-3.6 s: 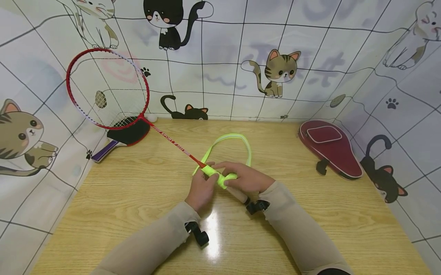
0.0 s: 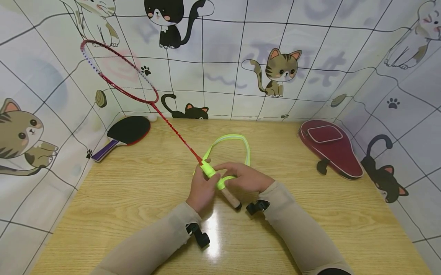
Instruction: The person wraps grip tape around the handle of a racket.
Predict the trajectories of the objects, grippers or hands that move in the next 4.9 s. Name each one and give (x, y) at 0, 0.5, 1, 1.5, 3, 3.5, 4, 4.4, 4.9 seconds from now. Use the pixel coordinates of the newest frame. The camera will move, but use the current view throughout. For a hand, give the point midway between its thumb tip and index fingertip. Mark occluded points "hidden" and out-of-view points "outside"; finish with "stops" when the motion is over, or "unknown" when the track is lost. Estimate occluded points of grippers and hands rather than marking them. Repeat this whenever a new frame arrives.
red badminton racket: (165, 118) (161, 119) (153, 127) (153, 127) (157, 123) (161, 121) (159, 117) stops

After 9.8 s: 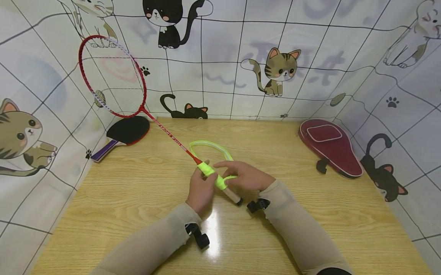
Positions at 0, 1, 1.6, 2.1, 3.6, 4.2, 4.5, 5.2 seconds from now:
red badminton racket: (155, 121) (145, 127) (148, 124) (150, 125) (155, 118) (158, 118) stops

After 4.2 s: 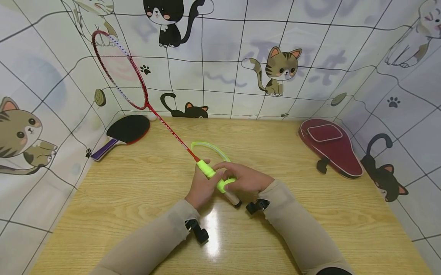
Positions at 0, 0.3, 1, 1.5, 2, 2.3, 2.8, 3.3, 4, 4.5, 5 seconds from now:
red badminton racket: (158, 117) (159, 117) (160, 116) (157, 116) (157, 119) (153, 120) (151, 119) (149, 122) (147, 118) (151, 122) (151, 117)

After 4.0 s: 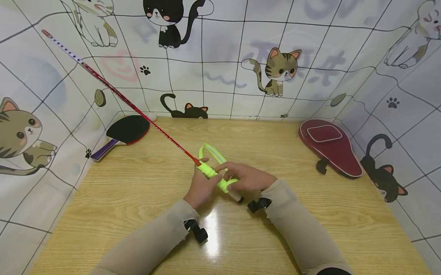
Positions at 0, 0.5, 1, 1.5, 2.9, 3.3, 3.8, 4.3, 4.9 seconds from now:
red badminton racket: (147, 118) (151, 122) (150, 118) (160, 113) (149, 118) (146, 119) stops

